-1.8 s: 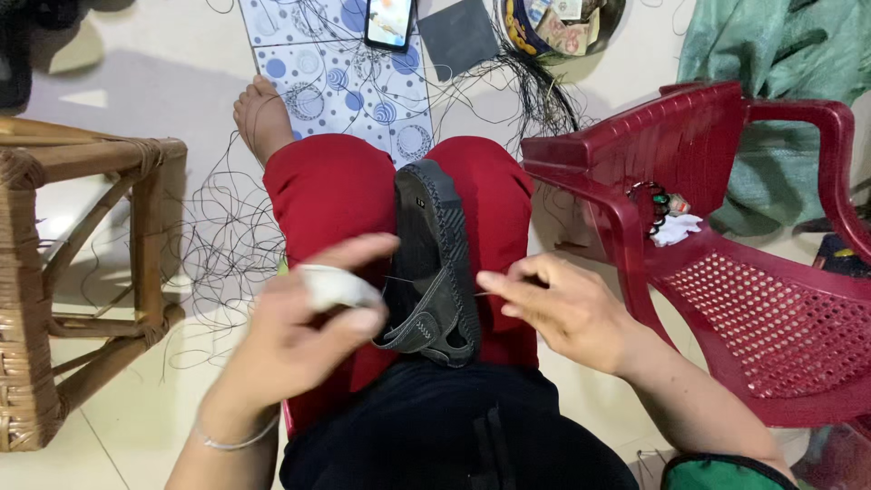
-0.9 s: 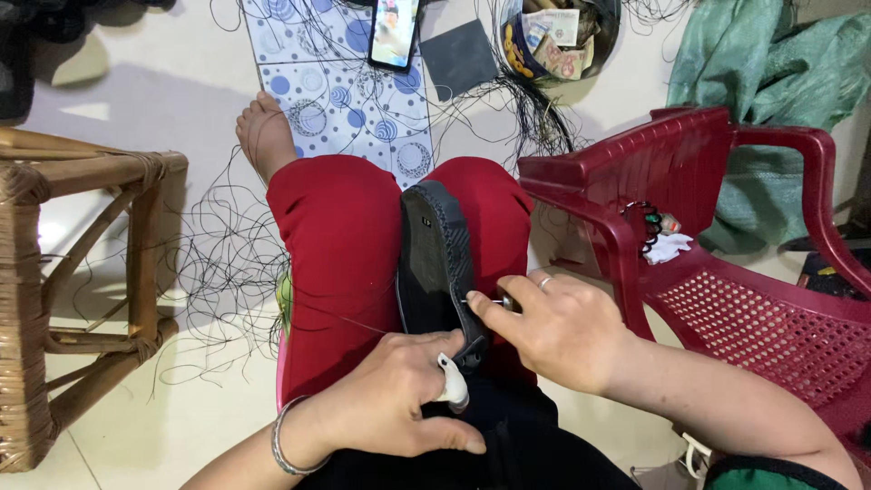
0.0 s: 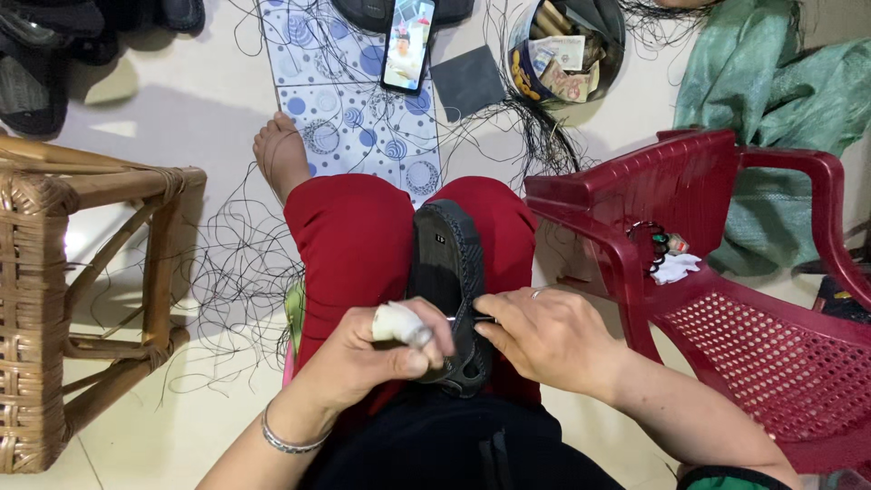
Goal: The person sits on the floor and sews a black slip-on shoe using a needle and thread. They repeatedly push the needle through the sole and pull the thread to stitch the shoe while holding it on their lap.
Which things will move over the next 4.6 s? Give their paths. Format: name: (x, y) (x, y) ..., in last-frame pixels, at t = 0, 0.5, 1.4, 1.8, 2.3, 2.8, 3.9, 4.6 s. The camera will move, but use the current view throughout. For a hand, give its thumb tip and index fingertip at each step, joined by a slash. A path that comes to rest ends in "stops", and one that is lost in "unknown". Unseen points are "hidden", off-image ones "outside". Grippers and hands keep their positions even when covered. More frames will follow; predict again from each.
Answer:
sewing awl with metal needle: (482, 318) (538, 316) (571, 330) (550, 350) (537, 320) (713, 265) (555, 354) (594, 273)
black stitching thread: (340, 308) (498, 317) (367, 306) (359, 309) (357, 300) (520, 282) (394, 297) (389, 299)
left hand: (428, 362)/(431, 359) (437, 330)/(443, 304) (426, 377)/(412, 345) (441, 396)/(438, 354) (509, 375)/(518, 360) (408, 353)/(405, 326) (337, 337)/(364, 354) (168, 198)/(219, 218)
right hand: (480, 326)/(484, 301) (555, 321)/(518, 303) (545, 339)/(531, 321) (511, 361)/(513, 370) (518, 344)/(525, 305) (714, 229)/(716, 224) (520, 358)/(501, 325) (559, 264)/(547, 288)

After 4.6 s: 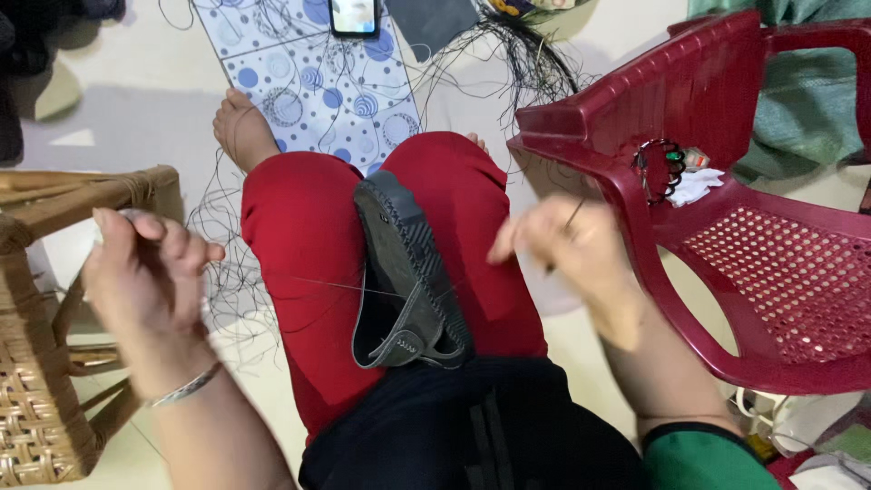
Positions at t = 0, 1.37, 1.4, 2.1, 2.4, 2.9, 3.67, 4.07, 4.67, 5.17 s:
sewing awl with metal needle: (566, 226) (447, 299) (447, 297) (534, 313) (513, 300) (497, 327) hidden hidden (531, 310) (586, 219)
black stitching thread: (347, 286) hidden hidden (482, 299) (441, 286) (426, 307) (498, 255) (486, 275) (459, 315) (335, 281)
left hand: (97, 217)/(154, 229) (386, 332)/(376, 331) (398, 346)/(388, 338) (311, 280)/(300, 261) (275, 274)/(268, 261) (304, 267)/(297, 252) (188, 282)/(155, 278) (346, 303)/(328, 282) (279, 296)/(327, 346) (187, 235)/(205, 248)
right hand: (523, 222)/(517, 249) (447, 305)/(452, 290) (446, 307)/(452, 292) (513, 335)/(484, 276) (469, 312)/(469, 305) (463, 353)/(464, 347) (687, 140)/(680, 142) outside (494, 313)/(482, 320) (573, 207)/(576, 178)

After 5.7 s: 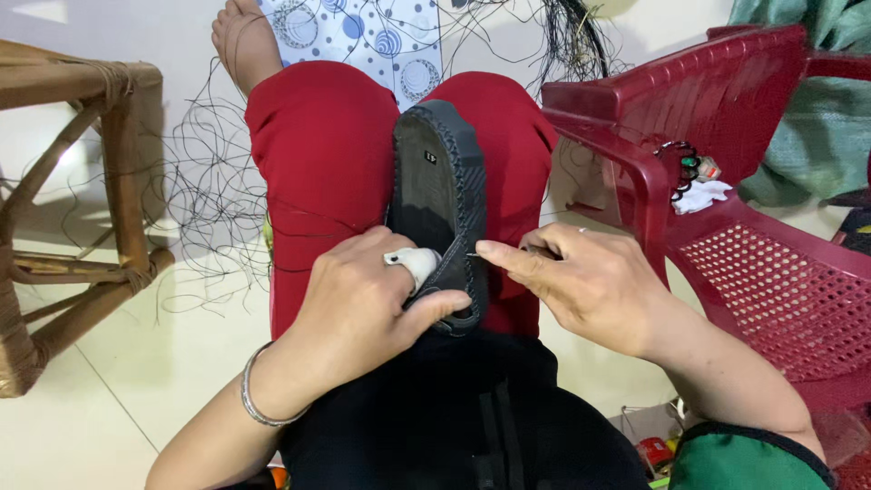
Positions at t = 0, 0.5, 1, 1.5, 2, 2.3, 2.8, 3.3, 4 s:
black slip-on sandal: (438, 218) (445, 207) (426, 216) (443, 216) (423, 235) (435, 221) (453, 223) (437, 224) (442, 226)
sewing awl with metal needle: (528, 252) (523, 247) (516, 237) (554, 244) (596, 251) (564, 266) (597, 265) (633, 264) (593, 266)
black stitching thread: (327, 215) (327, 215) (295, 243) (324, 237) (502, 260) (511, 248) (325, 223) (535, 247) hidden
left hand: (465, 301)/(394, 297) (460, 287)/(440, 314) (426, 315)/(415, 306) (440, 263)/(423, 277) (284, 201)/(270, 169) (458, 316)/(456, 289) (505, 311)/(509, 286) (492, 285)/(489, 283) (471, 271)/(458, 221)
right hand: (520, 262)/(485, 248) (530, 271)/(499, 239) (505, 252)/(496, 201) (530, 250)/(493, 220) (567, 262)/(552, 263) (591, 240)/(582, 227) (611, 284)/(611, 291) (591, 256)/(583, 259) (549, 271)/(543, 254)

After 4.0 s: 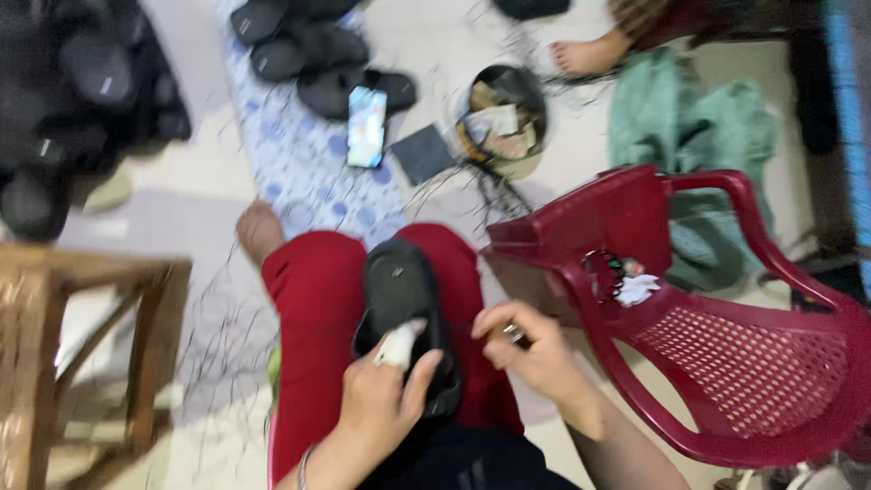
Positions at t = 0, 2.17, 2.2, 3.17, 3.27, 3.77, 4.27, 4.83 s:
sewing awl with metal needle: (514, 333) (492, 364) (487, 369) (476, 338) (475, 338) (418, 342) (426, 338) (508, 346)
black stitching thread: hidden (333, 307) (332, 304) (315, 328) (318, 331) (318, 331) (379, 335) (449, 349)
left hand: (433, 358)/(417, 322) (193, 289)/(236, 279) (169, 284)/(218, 275) (396, 376)/(375, 368) (422, 385)/(375, 391) (417, 372)/(381, 374) (378, 355)/(382, 346) (347, 334)/(326, 298)
right hand: (484, 342)/(482, 335) (466, 360)/(455, 333) (463, 367)/(452, 344) (471, 357)/(445, 331) (467, 358)/(436, 338) (427, 351)/(428, 335) (420, 350)/(424, 326) (482, 359)/(477, 356)

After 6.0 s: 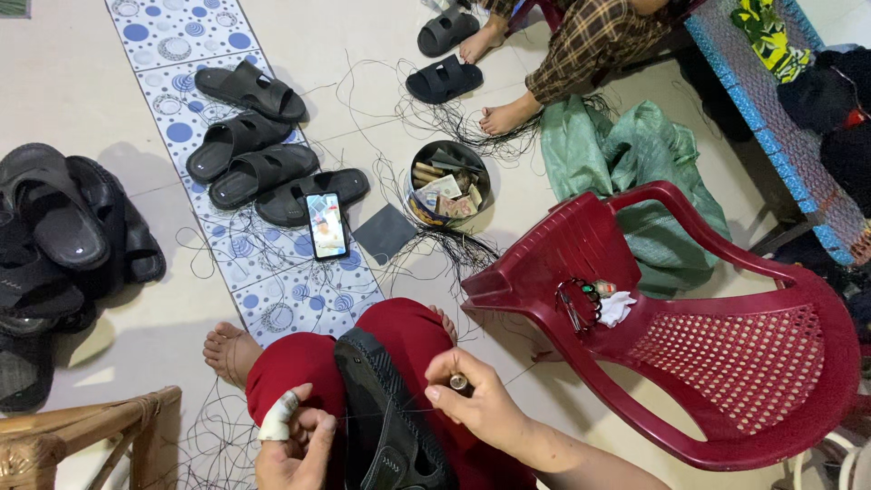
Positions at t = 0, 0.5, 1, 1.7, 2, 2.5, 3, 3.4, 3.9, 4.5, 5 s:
black slip-on sandal: (386, 414) (386, 414) (386, 414) (389, 425) (388, 416) (388, 416) (388, 416) (387, 407) (373, 403) (377, 408) (386, 406)
sewing awl with metal needle: (459, 382) (443, 409) (450, 412) (459, 416) (463, 418) (450, 392) (452, 393) (457, 400) (422, 401) (507, 355) (454, 391)
black stitching thread: (388, 411) (387, 413) (453, 411) (433, 414) (423, 415) (404, 417) (353, 438) (309, 457) (375, 418) (444, 393) (429, 398)
left hand: (329, 419)/(306, 388) (332, 418)/(316, 392) (304, 434)/(309, 415) (360, 447)/(352, 426) outside (366, 419)/(328, 460) (390, 445)/(366, 417) (413, 445)/(384, 474) (373, 457)/(370, 461) (346, 429)/(339, 402) (368, 438)/(368, 420)
right hand: (429, 390)/(431, 382) (441, 401)/(420, 391) (486, 329)/(486, 330) (547, 284)/(543, 273) (435, 428)/(430, 420) (425, 387)/(431, 410) (450, 413)/(415, 401) (479, 408)/(419, 407) (420, 413)/(408, 390) (496, 376)/(461, 348) (444, 386)/(464, 383)

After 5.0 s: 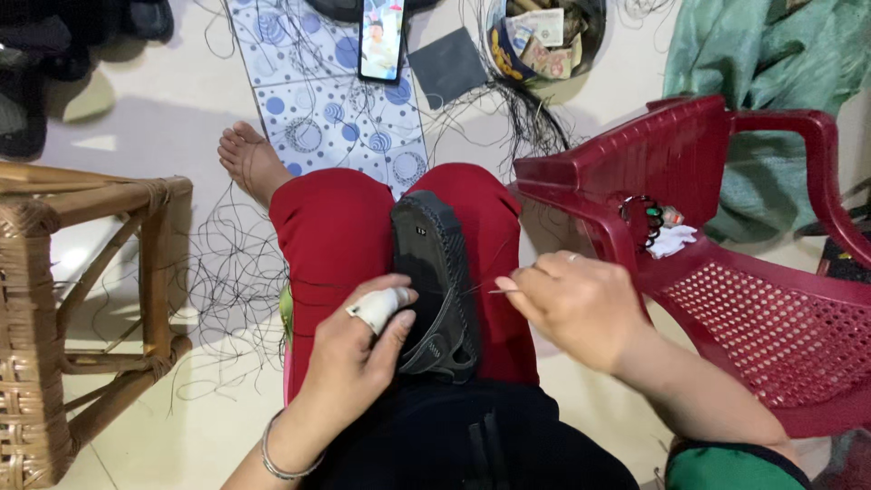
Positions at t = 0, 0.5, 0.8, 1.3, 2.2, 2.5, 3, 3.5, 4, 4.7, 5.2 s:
sewing awl with metal needle: (512, 290) (812, 222) (735, 244) (520, 302) (497, 301) (454, 293) (449, 293) (525, 293) (531, 289) (513, 321) (532, 327)
black stitching thread: (479, 287) (514, 283) (502, 282) (357, 257) hidden hidden (421, 290) (480, 293) (460, 280) (421, 279) (436, 290)
left hand: (408, 314)/(411, 294) (378, 355)/(328, 382) (365, 312)/(399, 295) (155, 127)/(184, 117) (456, 332)/(428, 340) (435, 307)/(420, 285) (414, 307)/(419, 288) (373, 302)/(367, 283) (345, 280)/(338, 259) (366, 286)/(364, 263) (369, 291)/(371, 269)
right hand: (502, 282)/(526, 286) (849, 183)/(847, 179) (594, 238)/(594, 207) (496, 287)/(482, 313) (494, 304)/(463, 291) (463, 298)/(466, 289) (458, 303)/(463, 291) (554, 316)/(527, 292) (496, 293)/(495, 282) (478, 322)/(478, 326) (500, 333)/(497, 335)

